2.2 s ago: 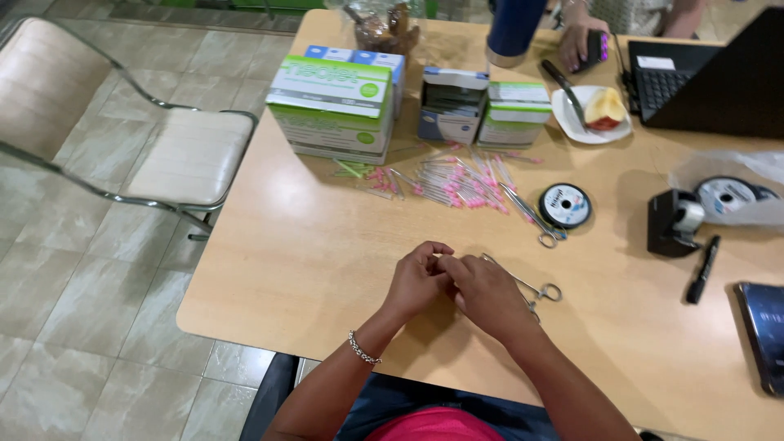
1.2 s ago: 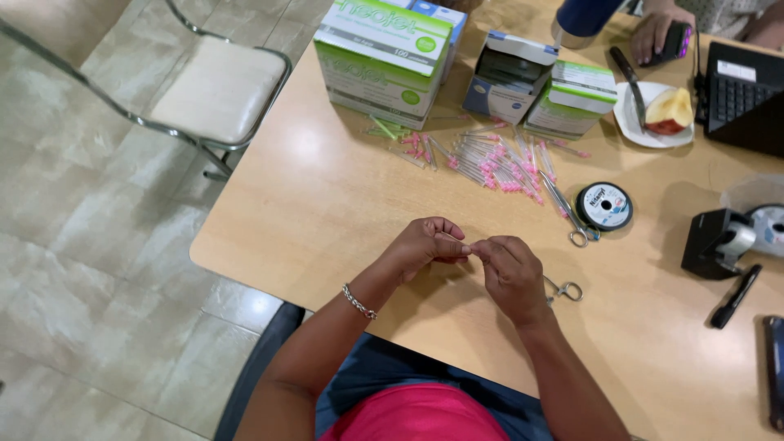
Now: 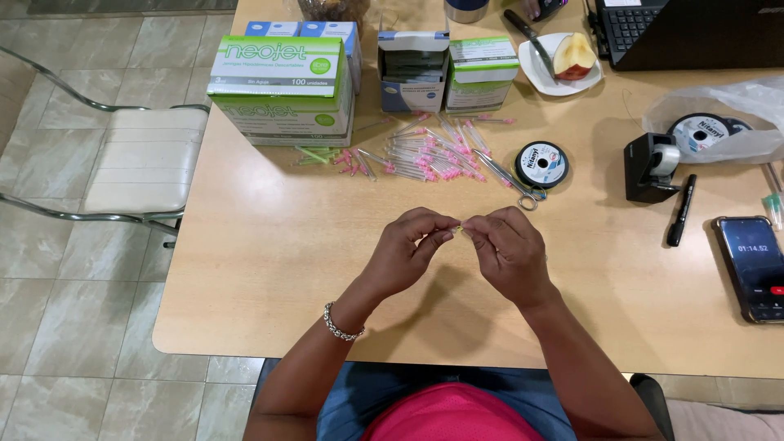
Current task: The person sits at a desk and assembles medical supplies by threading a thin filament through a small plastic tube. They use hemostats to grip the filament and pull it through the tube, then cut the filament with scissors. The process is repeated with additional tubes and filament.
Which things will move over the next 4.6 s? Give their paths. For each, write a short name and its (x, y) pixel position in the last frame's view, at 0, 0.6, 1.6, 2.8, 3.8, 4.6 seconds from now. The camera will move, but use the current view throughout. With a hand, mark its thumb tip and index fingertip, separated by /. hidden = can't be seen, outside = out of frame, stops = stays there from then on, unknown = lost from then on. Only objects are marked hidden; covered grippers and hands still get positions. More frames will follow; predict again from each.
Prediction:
left hand: (450, 230)/(460, 225) (459, 230)/(461, 226) (451, 230)/(457, 220) (447, 242)/(445, 240) (448, 239)/(446, 238) (444, 238)/(454, 236)
right hand: (471, 224)/(469, 223) (477, 223)/(474, 225) (470, 248)/(483, 199) (456, 238)/(448, 228) (452, 240)/(446, 232) (471, 230)/(468, 228)

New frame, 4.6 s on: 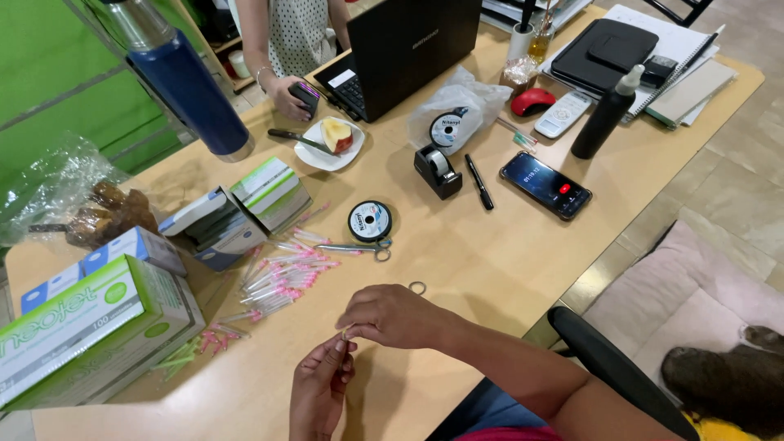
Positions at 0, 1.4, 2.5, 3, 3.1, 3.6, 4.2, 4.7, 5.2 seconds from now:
pink-hubbed needle threaded with filament: (344, 333) (306, 335) (197, 367) (192, 372) stops
pink-hubbed needle: hidden hidden (204, 336) (283, 353) (291, 352) (334, 346) (325, 335) (309, 333) (298, 333)
left hand: (341, 345)/(349, 335) (305, 337)/(308, 329) (200, 379)/(200, 373) (287, 357)/(290, 336) (310, 356)/(312, 335) (339, 349)/(349, 342) (323, 347)/(333, 322) (316, 338)/(318, 330) (306, 333)/(300, 322)
right hand: (345, 331)/(343, 331) (326, 330)/(314, 332) (239, 335)/(242, 323) (295, 352)/(301, 342) (306, 342)/(319, 340) (333, 332)/(353, 333) (334, 318)/(351, 318) (324, 317)/(338, 314) (339, 259)/(343, 214)

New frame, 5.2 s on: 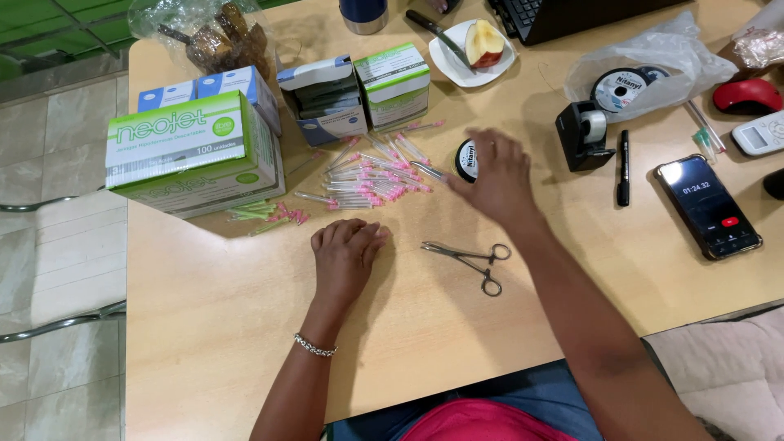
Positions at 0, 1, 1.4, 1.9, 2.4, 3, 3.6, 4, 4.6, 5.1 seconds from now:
pink-hubbed needle: (384, 239) (360, 226) stops
black spool of nylon line with white label: (472, 160) (539, 161) (592, 131) (660, 117) (524, 165) (540, 193) stops
length of thin yellow-green filament: hidden hidden (483, 144) (413, 125) (395, 160) (431, 194) (328, 167) (258, 187) (327, 228) (464, 230)
left hand: (380, 241)/(379, 227) (534, 187)/(512, 86) (430, 140)/(437, 139) (199, 143)/(201, 140) (301, 164)/(300, 173) (396, 201)/(400, 195) (169, 126)/(180, 148) (11, 162)/(32, 178) (90, 304)/(90, 282) (469, 235)/(467, 217)
right hand: (443, 183)/(466, 138) (537, 169)/(529, 97) (569, 138)/(589, 83) (641, 111)/(684, 84) (512, 157)/(539, 142) (461, 192)/(462, 184) (487, 212)/(483, 211) (505, 218)/(499, 215) (531, 163)/(524, 159) (466, 226)/(465, 220)

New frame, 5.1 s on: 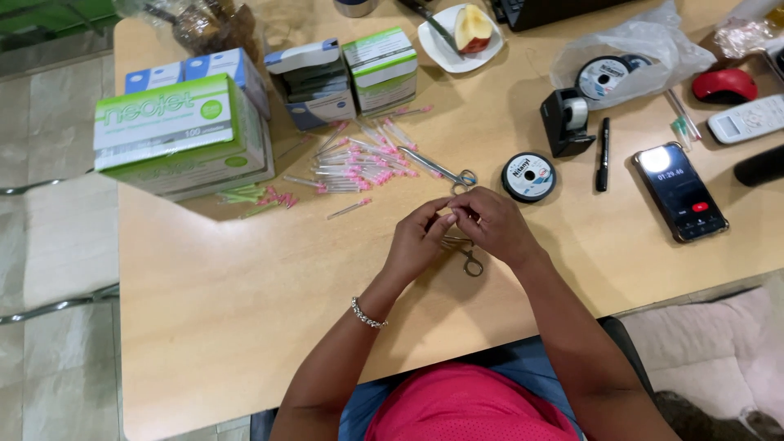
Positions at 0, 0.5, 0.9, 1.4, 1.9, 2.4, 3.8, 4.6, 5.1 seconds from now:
pink-hubbed needle: (350, 207) (350, 207) (350, 207) (350, 207) (350, 207) (350, 207) (402, 192) (320, 203) (365, 210)
steel scissors: (441, 170) (437, 167) (456, 159) (467, 246) (449, 240) (483, 192) (437, 198) stops
length of thin yellow-green filament: (450, 212) (438, 219) (431, 216) (430, 208) (422, 207) (412, 202) (344, 218) (354, 223) (365, 218)
left hand: (455, 217)/(453, 200) (435, 217)/(437, 215) (429, 216)/(431, 212) (421, 209)/(423, 207) (417, 207)/(420, 205) (411, 203)/(412, 200) (335, 211)/(333, 207) (324, 198)/(336, 178) (348, 206)/(357, 180)
right hand: (451, 208)/(451, 202) (463, 186)/(459, 164) (468, 185)/(474, 174) (450, 263)/(454, 272) (434, 256)/(445, 272) (465, 229)/(482, 222) (417, 198)/(427, 195) (360, 220)/(366, 215) (361, 220)/(365, 216)

